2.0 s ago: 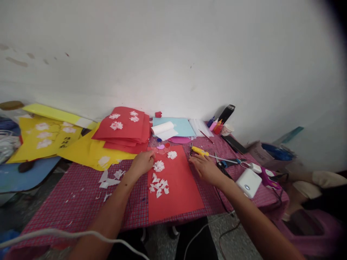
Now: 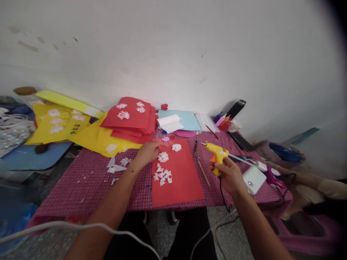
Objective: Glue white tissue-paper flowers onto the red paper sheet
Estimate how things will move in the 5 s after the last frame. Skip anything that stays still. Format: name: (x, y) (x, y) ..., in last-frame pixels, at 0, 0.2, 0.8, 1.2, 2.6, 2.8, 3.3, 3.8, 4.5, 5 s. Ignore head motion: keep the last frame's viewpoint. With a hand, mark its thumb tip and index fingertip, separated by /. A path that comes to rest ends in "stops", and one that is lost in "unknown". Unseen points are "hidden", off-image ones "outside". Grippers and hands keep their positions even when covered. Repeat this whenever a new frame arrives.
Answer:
yellow hot glue gun: (217, 154) (218, 161) (205, 169) (198, 162) (195, 161) (196, 161) (195, 160) (202, 157) (212, 172) (215, 173)
left hand: (156, 149)/(159, 150) (156, 149)/(159, 150) (156, 149)/(159, 151) (155, 149)/(159, 151) (155, 150)/(159, 151) (155, 150)/(159, 152) (156, 150)/(159, 151) (156, 149)/(159, 151) (168, 157)/(172, 158) (160, 179)/(162, 177)
right hand: (215, 163)/(217, 159) (214, 171)/(216, 166) (200, 175)/(200, 174) (198, 169)/(193, 165) (197, 168)/(190, 164) (198, 168)/(190, 163) (198, 167)/(194, 167) (202, 163)/(199, 161) (209, 176)/(206, 174) (212, 176)/(207, 173)

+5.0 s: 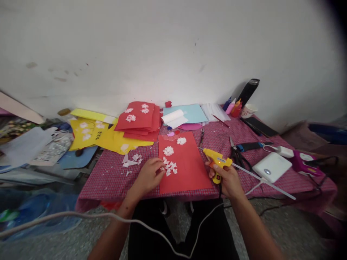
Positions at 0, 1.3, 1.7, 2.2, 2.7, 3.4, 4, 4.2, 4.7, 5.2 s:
white tissue-paper petal: hidden hidden hidden hidden hidden (167, 163) (186, 149) stops
left hand: (164, 169)/(166, 168) (169, 172)/(171, 170) (165, 170)/(169, 169) (166, 170)/(170, 168) (170, 171)/(171, 172) (168, 166)/(166, 165) (185, 151)/(185, 152) stops

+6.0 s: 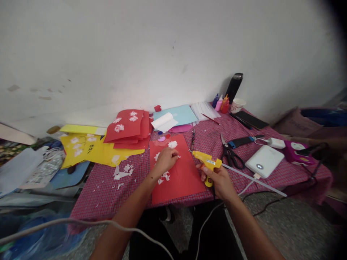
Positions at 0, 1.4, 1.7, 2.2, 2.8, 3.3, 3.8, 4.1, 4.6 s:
left hand: (176, 156)/(178, 156) (179, 155)/(181, 154) (180, 154)/(182, 153) (170, 148)/(173, 147) (178, 160)/(178, 158) (171, 158)/(174, 156) (164, 177)/(167, 176) (168, 179)/(169, 179) (164, 177)/(165, 175)

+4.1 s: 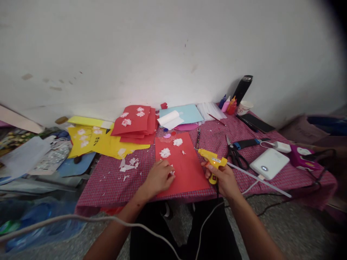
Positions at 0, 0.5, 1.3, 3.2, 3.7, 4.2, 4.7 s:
yellow hot glue gun: (213, 160) (213, 161) (213, 160) (196, 150) (197, 151) (198, 153) (198, 154)
white tissue-paper petal: hidden (172, 168) (167, 166) (177, 153) stops
left hand: (174, 174)/(174, 174) (171, 171)/(171, 170) (168, 165)/(165, 164) (178, 152)/(177, 152) stops
right hand: (208, 165)/(206, 165) (209, 165)/(206, 164) (208, 165)/(205, 164) (197, 157)/(193, 154) (198, 157)/(193, 154) (199, 158)/(195, 156) (198, 160)/(194, 158)

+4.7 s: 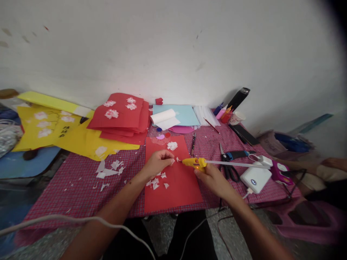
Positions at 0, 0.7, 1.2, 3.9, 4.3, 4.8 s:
yellow hot glue gun: (196, 164) (205, 173) (207, 173) stops
left hand: (174, 161)/(173, 159) (179, 161)/(176, 157) (180, 162)/(177, 160) (179, 151)/(185, 153) (161, 157)/(163, 159) (164, 179)/(163, 180)
right hand: (196, 170)/(191, 168) (203, 178)/(198, 178) (204, 178)/(199, 178) (204, 180)/(199, 175) (204, 180)/(199, 180) (204, 181)/(200, 181)

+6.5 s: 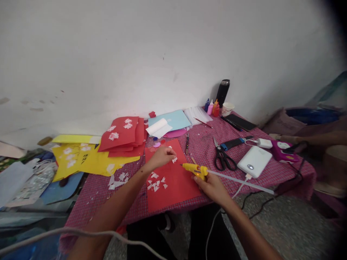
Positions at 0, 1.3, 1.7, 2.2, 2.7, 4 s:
yellow hot glue gun: (196, 170) (197, 171) (197, 171) (199, 170) (199, 171) (186, 167)
left hand: (174, 157)/(176, 158) (178, 158)/(179, 160) (178, 158)/(180, 158) (161, 160)/(165, 160) (164, 189)/(165, 188) (170, 184)/(169, 187)
right hand: (195, 177)/(193, 172) (196, 177)/(194, 172) (196, 177)/(194, 173) (195, 176)/(194, 175) (195, 176)/(195, 178) (187, 174)/(180, 167)

